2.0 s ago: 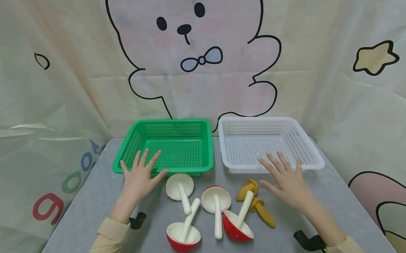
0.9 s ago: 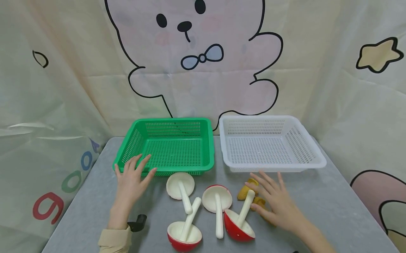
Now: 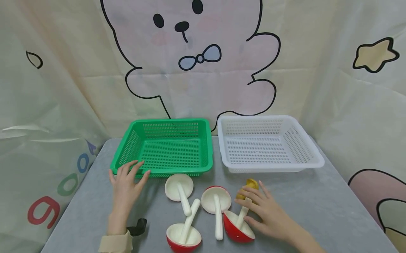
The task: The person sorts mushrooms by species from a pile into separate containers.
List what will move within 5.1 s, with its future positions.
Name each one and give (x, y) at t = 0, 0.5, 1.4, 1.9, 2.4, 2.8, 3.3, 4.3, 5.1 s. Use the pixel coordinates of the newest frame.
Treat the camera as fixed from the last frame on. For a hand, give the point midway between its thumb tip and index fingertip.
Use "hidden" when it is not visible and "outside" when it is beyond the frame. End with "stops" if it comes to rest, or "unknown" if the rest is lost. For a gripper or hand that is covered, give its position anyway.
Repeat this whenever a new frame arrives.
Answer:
red-capped toy mushroom with white stem: (240, 222) (240, 222) (239, 222) (239, 220) (238, 215) (236, 209) (229, 195) (215, 174) (200, 158)
right hand: (242, 211) (240, 219) (243, 222) (243, 220) (242, 212) (240, 208) (233, 197) (219, 173) (204, 158)

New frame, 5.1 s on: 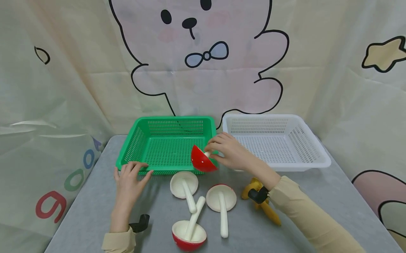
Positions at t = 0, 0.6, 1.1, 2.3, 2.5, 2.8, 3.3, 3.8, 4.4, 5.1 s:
red-capped toy mushroom with white stem: (207, 156) (196, 151) (189, 150) (182, 157) (186, 158) stops
right hand: (210, 156) (199, 150) (193, 150) (192, 151) (192, 152) (191, 154) (195, 157) (202, 165) (209, 179) (216, 187)

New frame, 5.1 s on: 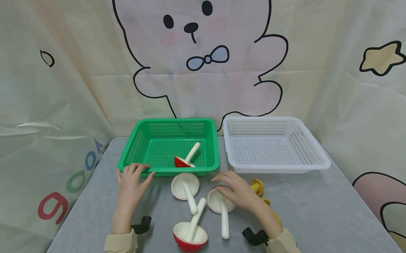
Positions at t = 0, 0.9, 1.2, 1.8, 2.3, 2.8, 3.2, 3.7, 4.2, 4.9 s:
red-capped toy mushroom with white stem: (223, 207) (223, 206) (223, 206) (222, 204) (222, 202) (221, 200) (221, 194) (218, 186) (211, 172) (202, 147)
right hand: (216, 188) (220, 189) (221, 189) (221, 188) (221, 186) (220, 184) (220, 179) (217, 170) (210, 156) (201, 133)

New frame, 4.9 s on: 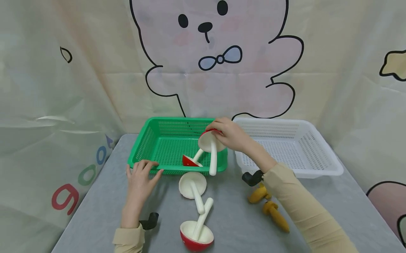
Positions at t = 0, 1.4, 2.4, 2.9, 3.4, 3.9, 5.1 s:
red-capped toy mushroom with white stem: (213, 148) (204, 139) (206, 142) stops
right hand: (212, 133) (210, 122) (213, 130) (216, 133) (216, 141) (211, 157) (195, 188)

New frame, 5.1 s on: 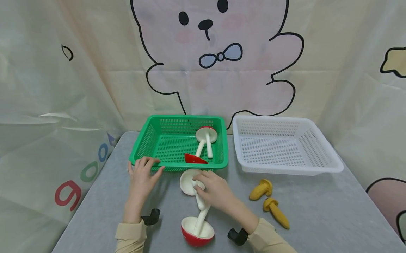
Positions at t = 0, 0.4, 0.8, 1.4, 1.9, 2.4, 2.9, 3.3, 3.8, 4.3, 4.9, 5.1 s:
red-capped toy mushroom with white stem: (195, 188) (195, 188) (195, 187) (193, 188) (193, 186) (196, 183) (199, 170) (200, 157) (199, 145) (197, 141) stops
right hand: (195, 185) (193, 188) (194, 188) (193, 190) (194, 189) (198, 186) (201, 175) (203, 161) (203, 148) (200, 144) (203, 139) (208, 135)

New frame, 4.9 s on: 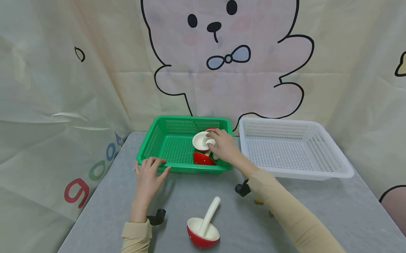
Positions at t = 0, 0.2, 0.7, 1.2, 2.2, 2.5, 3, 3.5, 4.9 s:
red-capped toy mushroom with white stem: (205, 141) (205, 141) (183, 143) stops
right hand: (210, 141) (214, 137) (219, 142) (218, 147) (212, 170) (211, 179) (209, 198) (208, 212) (209, 224)

